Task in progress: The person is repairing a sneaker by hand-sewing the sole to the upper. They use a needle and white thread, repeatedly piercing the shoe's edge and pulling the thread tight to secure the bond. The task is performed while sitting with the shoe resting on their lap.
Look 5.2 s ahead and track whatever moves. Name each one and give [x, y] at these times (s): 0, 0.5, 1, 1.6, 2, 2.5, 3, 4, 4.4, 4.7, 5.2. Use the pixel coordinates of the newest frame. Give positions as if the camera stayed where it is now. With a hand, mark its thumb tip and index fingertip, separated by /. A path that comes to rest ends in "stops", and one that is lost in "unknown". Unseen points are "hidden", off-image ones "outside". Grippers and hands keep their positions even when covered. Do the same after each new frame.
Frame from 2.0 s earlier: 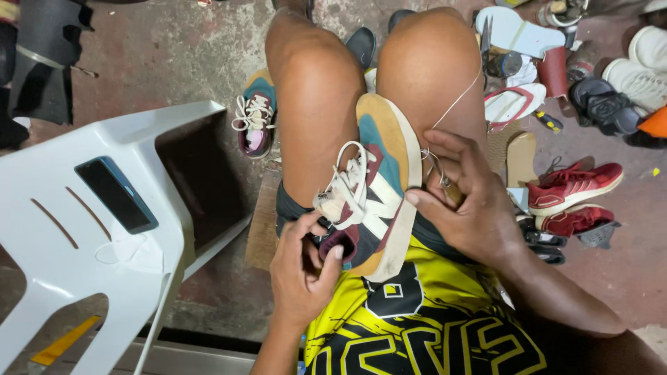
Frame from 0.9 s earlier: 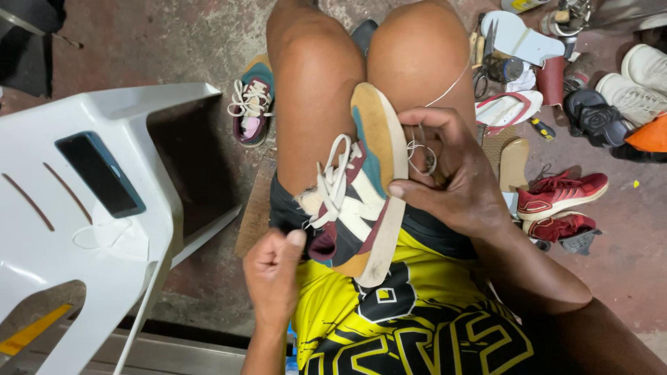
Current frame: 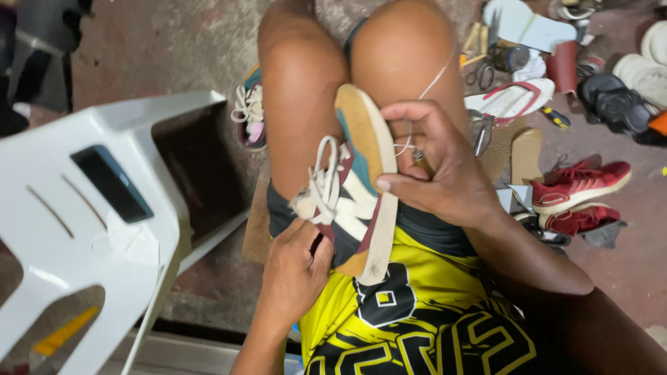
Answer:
teal, maroon and tan sneaker: [354, 187] [341, 190] [348, 186] [343, 184] [344, 184] [350, 204] [363, 190] [329, 230] [326, 229] [325, 226] [327, 223]
wooden-handled sewing awl: [421, 161] [408, 164] [414, 160] [417, 135] [442, 132] [426, 134] [412, 135] [514, 193] [386, 199] [455, 180] [436, 206]
white thread: [419, 115] [409, 106] [417, 99] [416, 89] [425, 70] [394, 88] [416, 55] [414, 84] [438, 74] [443, 101] [431, 116]
left hand: [330, 238]/[326, 229] [312, 224]/[321, 226] [298, 219]/[299, 239] [277, 231]/[295, 220] [310, 236]/[315, 229] [324, 249]/[306, 272] [385, 271]/[375, 223] [277, 286]/[301, 226] [289, 287]/[308, 217] [294, 287]/[315, 207] [307, 285]/[320, 220]
right hand: [378, 183]/[387, 116] [369, 193]/[370, 122] [374, 182]/[381, 111] [394, 169]/[390, 98] [411, 140]/[418, 149] [363, 158]/[379, 161] [385, 137]/[397, 148] [464, 179]/[446, 150] [377, 206]/[372, 184] [427, 188]/[434, 175] [425, 208]/[401, 188]

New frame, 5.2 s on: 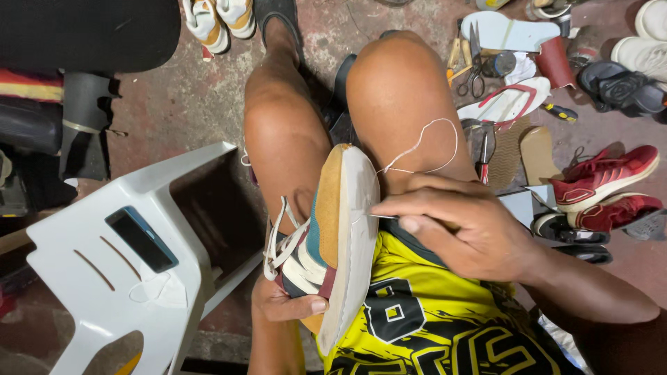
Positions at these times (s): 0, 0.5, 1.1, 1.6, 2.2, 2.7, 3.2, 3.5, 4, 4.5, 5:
teal, maroon and tan sneaker: [331, 245] [332, 244] [349, 243] [357, 241] [363, 237] [357, 239] [415, 208] [415, 202] [400, 198] [382, 211] [377, 214]
wooden-handled sewing awl: [417, 220] [404, 213] [407, 197] [405, 196] [401, 193] hidden hidden hidden hidden hidden hidden
white thread: [417, 144] [417, 144] [417, 144] [417, 144] [417, 144] [417, 144] [283, 241] [415, 88] [323, 268] [436, 101] [428, 114]
left hand: [318, 304]/[325, 242] [323, 302]/[334, 254] [365, 306]/[364, 255] [371, 302]/[373, 251] [380, 291]/[379, 254] [376, 294]/[372, 252] [237, 249]/[236, 248] [317, 247]/[308, 218] [288, 276]/[298, 275] [365, 259]/[369, 230] [364, 263]/[367, 234]
right hand: [408, 222]/[382, 207] [411, 217]/[379, 201] [417, 197]/[386, 190] [416, 197]/[386, 189] [413, 194]/[392, 187] [397, 197]/[398, 193] [494, 173]/[494, 177] [487, 157]/[486, 160] [471, 178]/[468, 172] [456, 205]/[439, 191] [459, 202]/[441, 187]

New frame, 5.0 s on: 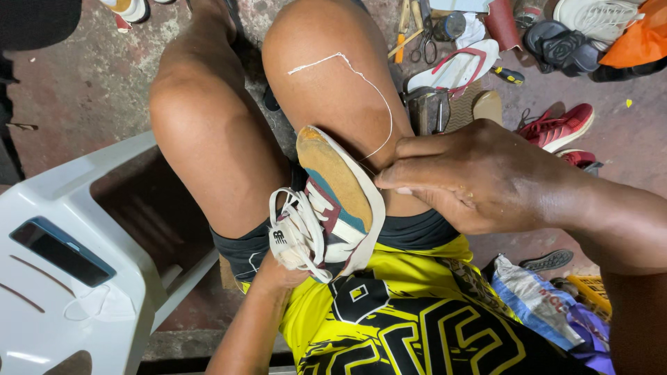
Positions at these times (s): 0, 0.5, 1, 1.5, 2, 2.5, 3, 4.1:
teal, maroon and tan sneaker: [331, 206] [331, 208] [323, 212] [322, 211] [322, 216] [314, 225] [301, 147] [321, 161]
wooden-handled sewing awl: hidden hidden hidden hidden [392, 163] [432, 149] [433, 166] [409, 172]
white thread: [375, 90] [375, 87] [367, 95] [366, 96] [363, 104] [371, 112] [381, 107] [391, 97]
left hand: [327, 254]/[327, 224] [329, 256]/[328, 226] [328, 252]/[325, 221] [323, 253]/[318, 223] [319, 258]/[315, 228] [255, 277]/[260, 251] [386, 186]/[380, 167] [308, 185]/[312, 155]
right hand: [409, 195]/[388, 180] [420, 194]/[385, 179] [399, 199]/[380, 186] [383, 203]/[372, 180] [374, 192]/[418, 147] [400, 171]/[455, 140] [402, 202]/[434, 167] [388, 202]/[391, 201]

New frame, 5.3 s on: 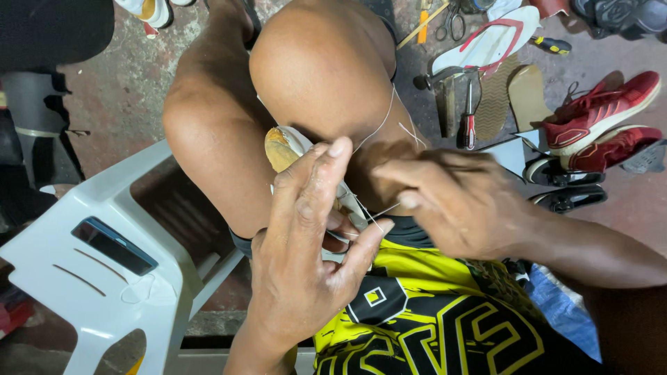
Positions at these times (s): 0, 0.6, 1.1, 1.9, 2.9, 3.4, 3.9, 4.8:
teal, maroon and tan sneaker: [292, 156] [316, 214] [316, 217] [312, 205] [298, 205] [290, 230] [287, 220] [291, 239]
wooden-handled sewing awl: hidden [370, 148] [381, 155] [383, 141] [357, 159] [312, 203] [326, 131] [481, 139]
white thread: [377, 130] [369, 168] [377, 145] [356, 152] [356, 113] [235, 145] [214, 155] [226, 173]
left hand: [384, 225]/[338, 151] [307, 263]/[272, 237] [275, 279]/[276, 308] [314, 245]/[302, 233] [279, 255]/[277, 244] [308, 250]/[311, 239] [267, 270]/[273, 263] [301, 295]/[240, 147]
right hand: [414, 190]/[397, 165] [351, 211]/[339, 131] [346, 194]/[334, 124] [354, 184]/[341, 108] [344, 199]/[344, 160] [290, 220]/[302, 210] [304, 157]/[332, 173] [457, 100]/[434, 115]

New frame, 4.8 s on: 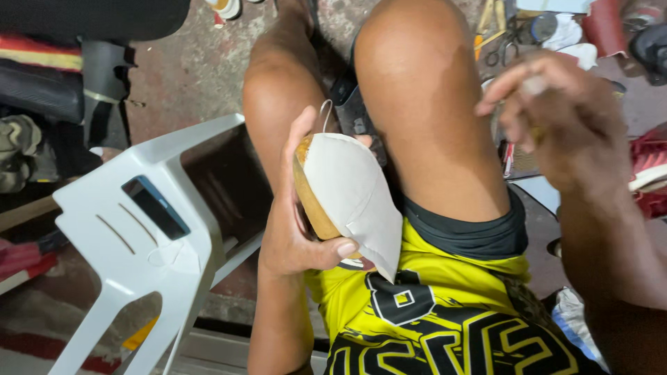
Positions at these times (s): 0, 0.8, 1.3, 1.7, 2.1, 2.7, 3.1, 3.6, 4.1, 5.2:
teal, maroon and tan sneaker: [344, 198] [351, 208] [360, 198] [363, 189] [362, 183] [390, 179] [399, 177] [399, 187] [407, 191] [395, 160]
wooden-handled sewing awl: [536, 130] [361, 233] [380, 214] [402, 196] hidden hidden hidden hidden [506, 147] [506, 133]
white thread: [326, 112] [326, 112] [326, 112] [326, 112] [326, 112] [326, 112] [326, 112] [295, 205] [285, 213] [261, 231]
left hand: [351, 244]/[307, 114] [358, 267]/[322, 127] [382, 251]/[336, 122] [382, 222]/[352, 104] [388, 211]/[357, 100] [420, 196]/[380, 100] [431, 189]/[393, 94] [242, 208]/[244, 205] [365, 231]/[333, 192] [365, 232]/[364, 208]
right hand: [520, 90]/[492, 106] [407, 250]/[365, 226] [437, 241]/[387, 207] [471, 237]/[413, 183] [480, 226]/[406, 169] [501, 206]/[438, 174] [466, 191]/[445, 171] [490, 168]/[463, 153] [456, 198]/[465, 148] [369, 182]/[375, 173]

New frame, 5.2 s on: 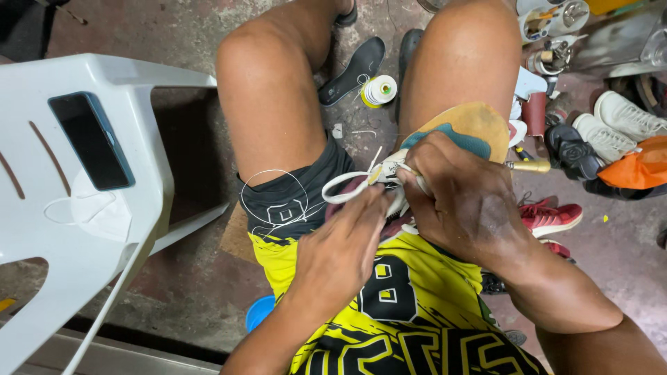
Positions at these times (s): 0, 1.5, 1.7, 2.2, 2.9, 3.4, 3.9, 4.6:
teal, maroon and tan sneaker: [432, 156] [407, 163] [373, 183] [369, 187] [362, 188] [349, 187] [343, 190] [340, 184]
wooden-handled sewing awl: [529, 166] [529, 166] [511, 167] [469, 170] [466, 168] hidden hidden [452, 158]
white thread: [271, 198] [310, 178] [303, 175] [294, 173] [289, 174] [289, 176] hidden hidden
left hand: [373, 226]/[380, 199] [377, 223]/[378, 192] [368, 213]/[370, 186] [363, 211]/[365, 187] [356, 209]/[360, 189] [344, 202]/[349, 185] [339, 201]/[345, 185] [332, 199]/[341, 186]
right hand: [401, 172]/[417, 162] [386, 225]/[388, 196] [486, 189]/[502, 157] [488, 182]/[471, 170] [488, 179]/[468, 168] [473, 188]/[459, 162] [449, 183]/[484, 162] [483, 186]/[452, 157]

